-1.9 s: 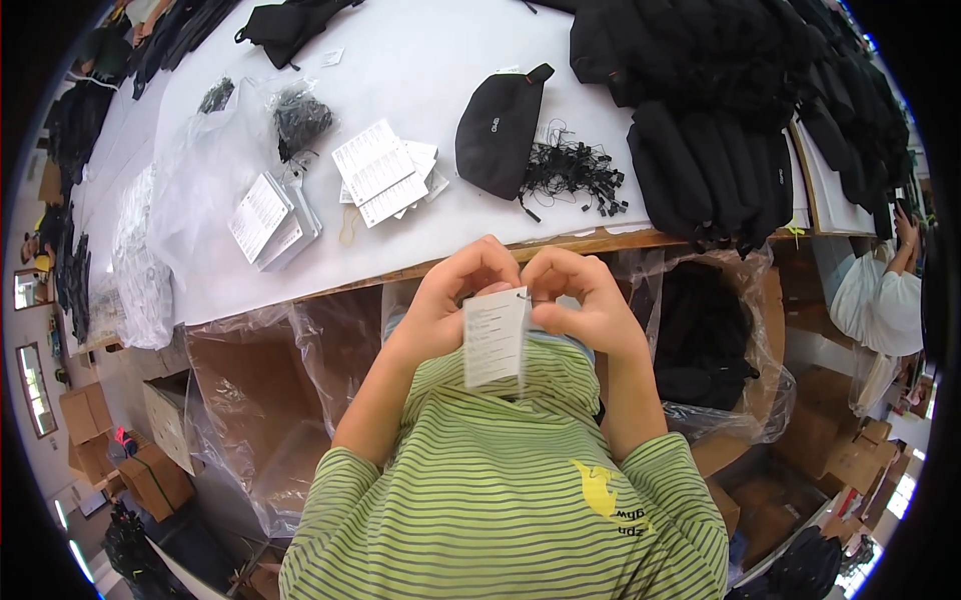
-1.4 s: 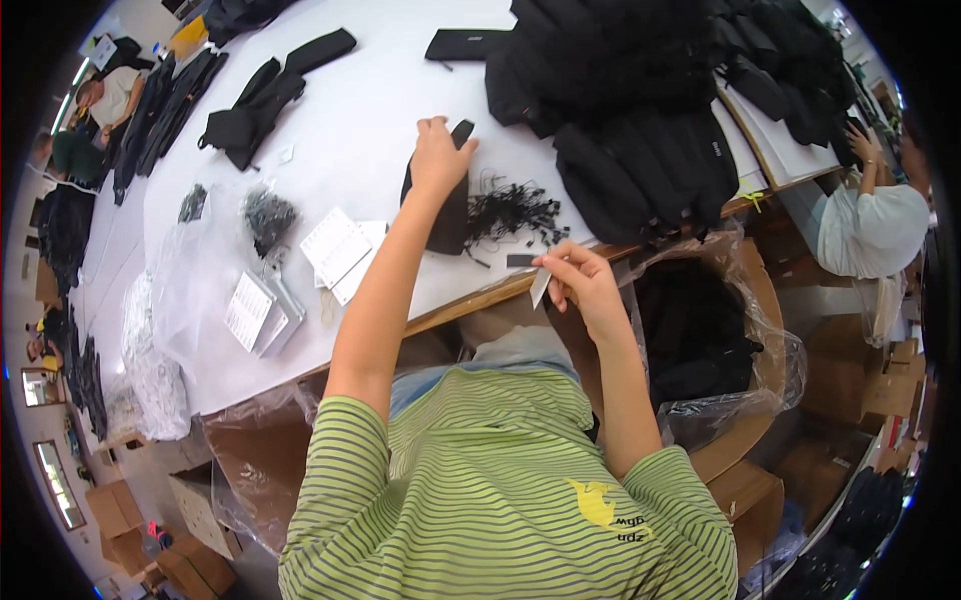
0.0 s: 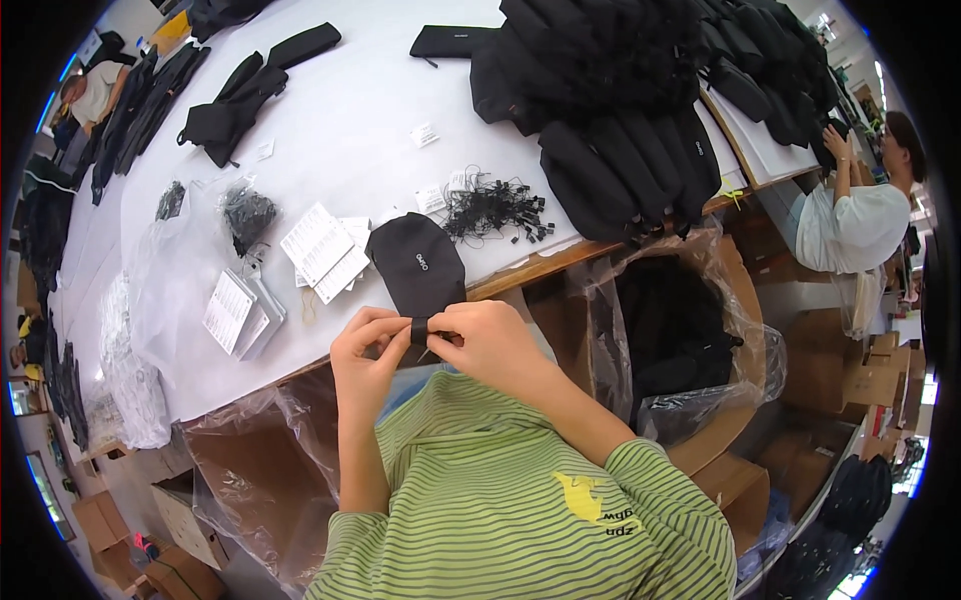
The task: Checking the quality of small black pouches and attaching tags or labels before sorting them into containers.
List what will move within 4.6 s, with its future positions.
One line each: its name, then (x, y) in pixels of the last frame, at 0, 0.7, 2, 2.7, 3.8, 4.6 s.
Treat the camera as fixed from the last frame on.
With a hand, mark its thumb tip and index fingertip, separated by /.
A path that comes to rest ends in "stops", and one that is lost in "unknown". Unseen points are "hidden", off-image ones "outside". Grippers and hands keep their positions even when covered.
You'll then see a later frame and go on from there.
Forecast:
small black zip pouch: (417, 265) (415, 272) (410, 275) (412, 292) (450, 310) (385, 293)
printed hang tag with string: hidden (422, 359) (455, 341) (481, 355) hidden (557, 298)
left hand: (411, 332)/(410, 323) (404, 317)/(407, 312) (430, 328)/(426, 326) (473, 368)/(467, 360) (433, 330)/(435, 306) (357, 315)/(344, 305)
right hand: (432, 339)/(430, 327) (449, 322)/(460, 319) (454, 313)/(453, 315) (407, 292)/(427, 275) (479, 303)/(473, 293) (556, 291)/(532, 268)

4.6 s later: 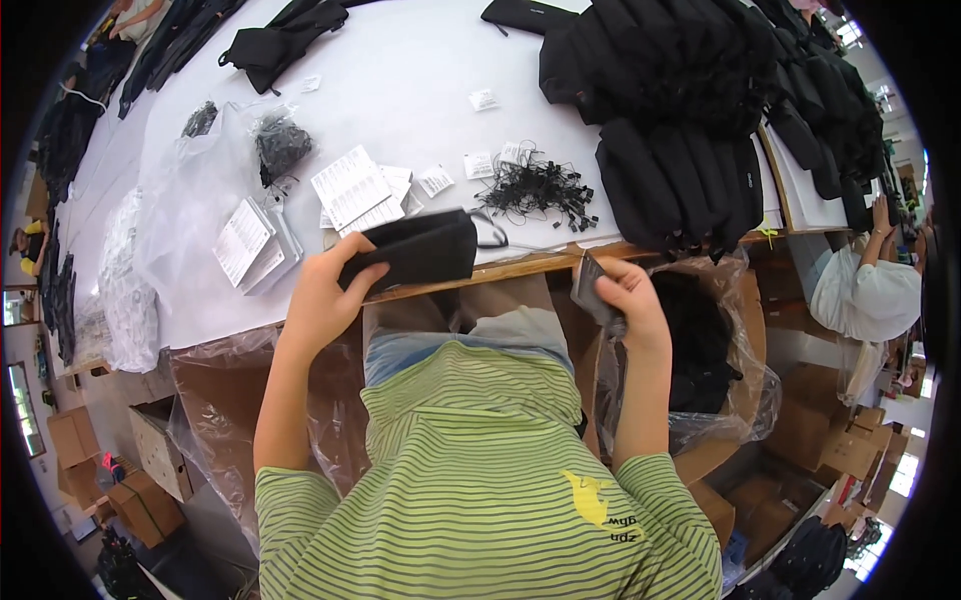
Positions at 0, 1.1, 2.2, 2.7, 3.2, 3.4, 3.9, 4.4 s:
small black zip pouch: (417, 250) (466, 339) (517, 318) (485, 233) (468, 270) (496, 299) (443, 258) (448, 266)
printed hang tag with string: (595, 292) (535, 252) hidden hidden hidden hidden hidden hidden
left hand: (383, 268)/(371, 255) (433, 357)/(427, 336) (479, 153)/(476, 140) (439, 227)/(413, 181) (461, 252)/(457, 228) (496, 279)/(489, 248) (433, 215)/(442, 204) (440, 216)/(447, 206)
right hand: (596, 286)/(574, 257) (555, 248)/(529, 263) (547, 351)/(564, 333) (527, 290)/(542, 270) (545, 270)/(552, 255) (556, 244)/(568, 225) (495, 346)/(501, 328) (491, 340)/(498, 327)

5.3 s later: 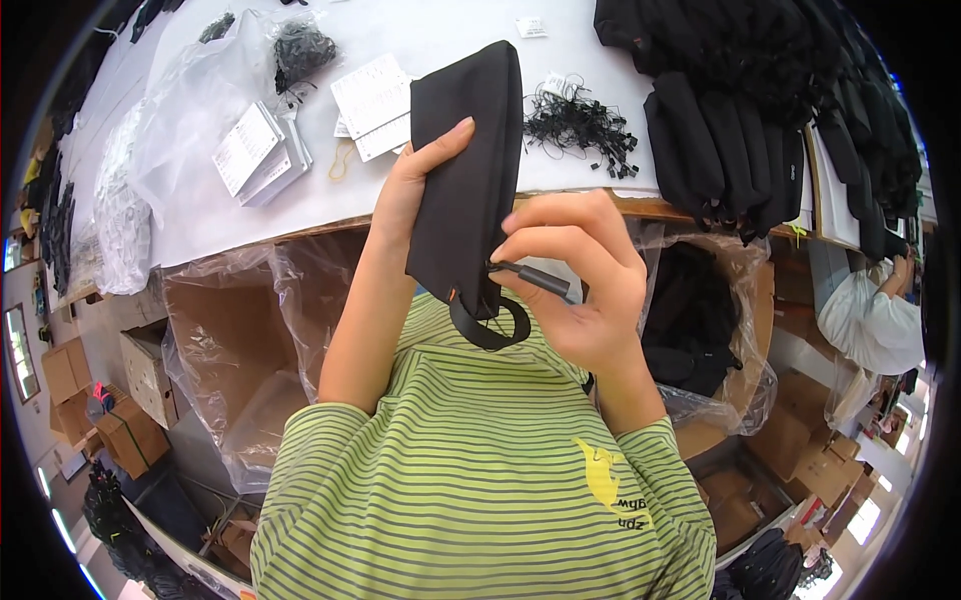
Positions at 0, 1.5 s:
small black zip pouch: (466, 180) (515, 222)
left hand: (469, 127)/(481, 126) (437, 207)/(437, 182)
right hand: (505, 261)/(512, 245) (599, 215)/(605, 196)

